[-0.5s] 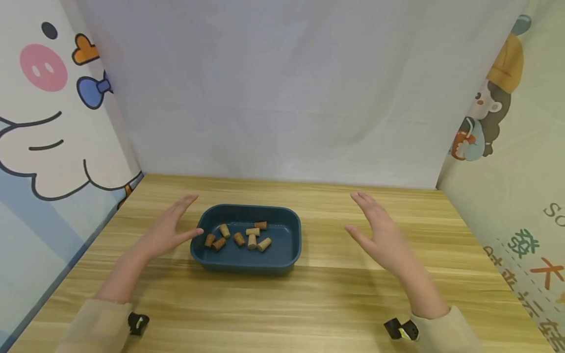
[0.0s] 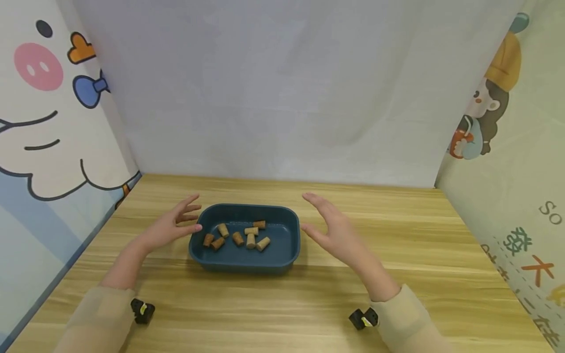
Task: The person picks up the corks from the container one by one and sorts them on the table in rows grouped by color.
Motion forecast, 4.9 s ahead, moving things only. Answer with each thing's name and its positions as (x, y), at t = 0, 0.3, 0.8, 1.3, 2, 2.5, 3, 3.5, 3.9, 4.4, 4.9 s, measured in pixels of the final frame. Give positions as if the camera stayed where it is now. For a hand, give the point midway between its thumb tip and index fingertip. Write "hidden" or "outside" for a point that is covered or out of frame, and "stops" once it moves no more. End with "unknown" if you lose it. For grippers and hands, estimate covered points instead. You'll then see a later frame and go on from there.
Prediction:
light tan cork: (263, 243) (263, 243) (263, 243) (263, 243) (263, 243) (258, 240) (261, 234) (282, 228) (303, 224) (320, 218) (331, 215)
left hand: (202, 207) (204, 208) (206, 213) (209, 211) (220, 208) unknown
right hand: (298, 209) (278, 215) (260, 228) (258, 235) (260, 240) (256, 237) (259, 232) (279, 225) (299, 221) (316, 216) (325, 212)

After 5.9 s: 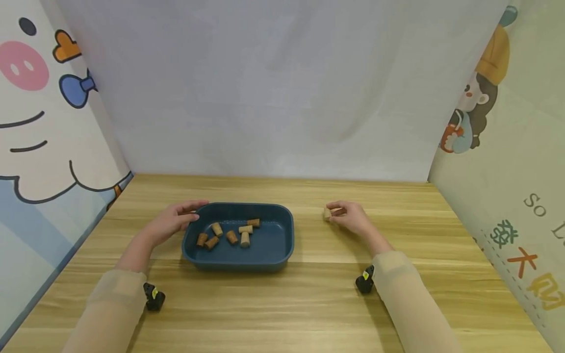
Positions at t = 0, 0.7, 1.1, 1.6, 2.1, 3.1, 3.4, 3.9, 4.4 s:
right hand: (322, 210) (320, 211) (320, 211) (322, 209) (320, 203) (283, 202) (269, 209) (250, 218) (243, 232)

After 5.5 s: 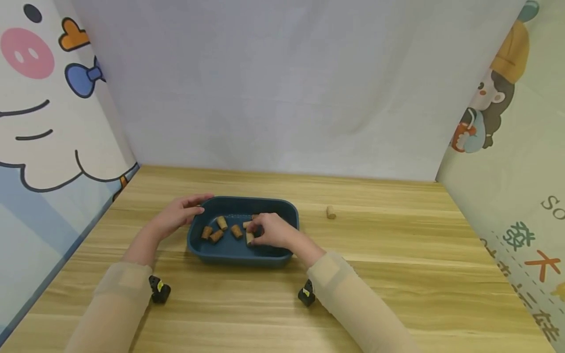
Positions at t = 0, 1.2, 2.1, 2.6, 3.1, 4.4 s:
light tan cork: (250, 237) (255, 232) (287, 222) (312, 218) (335, 213) (346, 215)
right hand: (247, 234) (252, 228) (283, 219) (306, 216) (329, 210) (340, 210)

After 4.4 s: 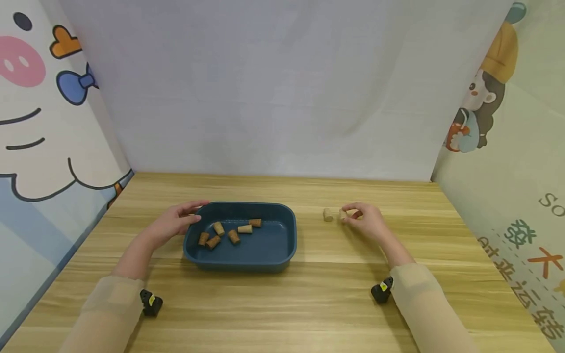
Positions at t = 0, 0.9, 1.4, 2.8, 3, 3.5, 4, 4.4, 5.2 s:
right hand: (336, 212) (335, 211) (336, 211) (317, 203) (309, 203) (287, 207) (266, 212) (256, 217) (249, 222)

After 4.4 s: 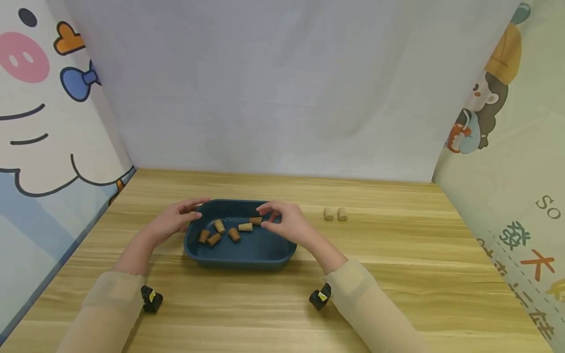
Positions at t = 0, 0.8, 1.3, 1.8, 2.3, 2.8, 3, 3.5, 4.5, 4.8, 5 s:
light tan cork: (245, 227) (245, 227) (245, 227) (249, 231) (251, 232) (249, 227) (249, 224) (256, 219) (271, 206) (279, 205) (285, 205)
right hand: (257, 215) (250, 220) (245, 224) (246, 227) (248, 230) (246, 224) (247, 222) (253, 215) (266, 204) (273, 203) (279, 203)

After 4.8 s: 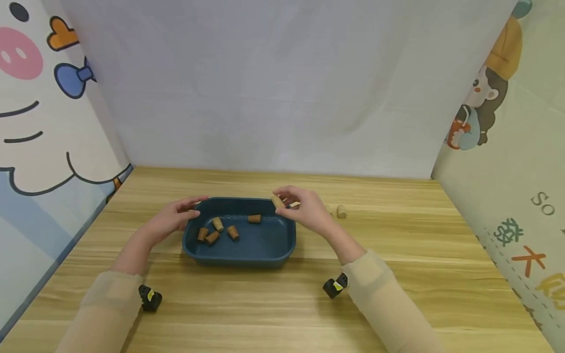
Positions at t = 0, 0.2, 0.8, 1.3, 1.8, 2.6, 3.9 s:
light tan cork: (278, 203) (284, 203) (309, 201) (335, 203) (353, 204) (361, 208) (356, 211)
right hand: (272, 201) (278, 201) (302, 201) (326, 202) (344, 201) (352, 205) (348, 207)

